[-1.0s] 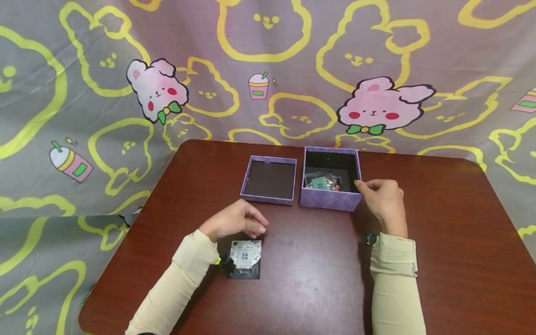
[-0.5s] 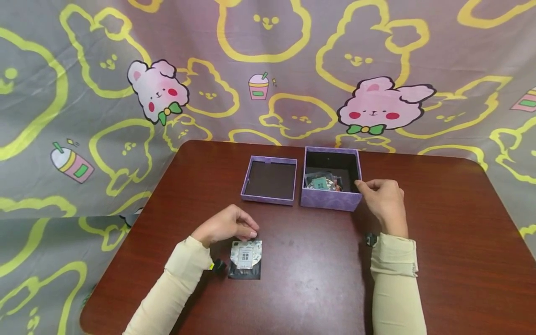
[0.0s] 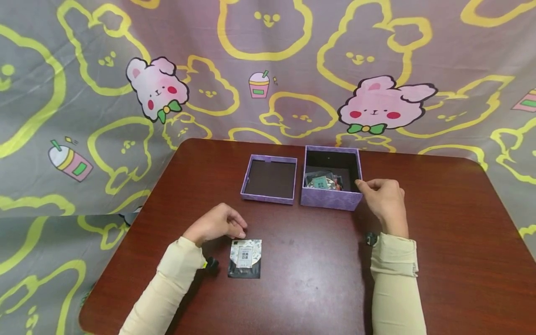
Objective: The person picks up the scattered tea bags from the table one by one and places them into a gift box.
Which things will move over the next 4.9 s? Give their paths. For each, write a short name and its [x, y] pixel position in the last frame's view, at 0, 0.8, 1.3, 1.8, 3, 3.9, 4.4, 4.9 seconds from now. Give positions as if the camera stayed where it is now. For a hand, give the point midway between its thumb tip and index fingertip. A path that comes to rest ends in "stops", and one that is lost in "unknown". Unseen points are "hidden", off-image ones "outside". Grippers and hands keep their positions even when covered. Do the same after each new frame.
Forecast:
black and white tea bag packet: [245, 259] [245, 257] [246, 255] [246, 254] [250, 257] [274, 240] [290, 239] [299, 236]
left hand: [244, 234] [238, 241] [237, 243] [238, 241] [242, 240] [265, 222] [279, 218] [287, 216]

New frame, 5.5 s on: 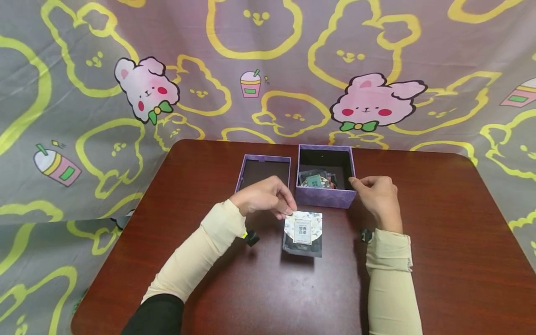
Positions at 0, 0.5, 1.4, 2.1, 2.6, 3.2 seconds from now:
black and white tea bag packet: [302, 234] [312, 233] [311, 212] [316, 192] [317, 180] [319, 167]
left hand: [292, 212] [300, 211] [302, 193] [305, 175] [308, 164] [310, 152]

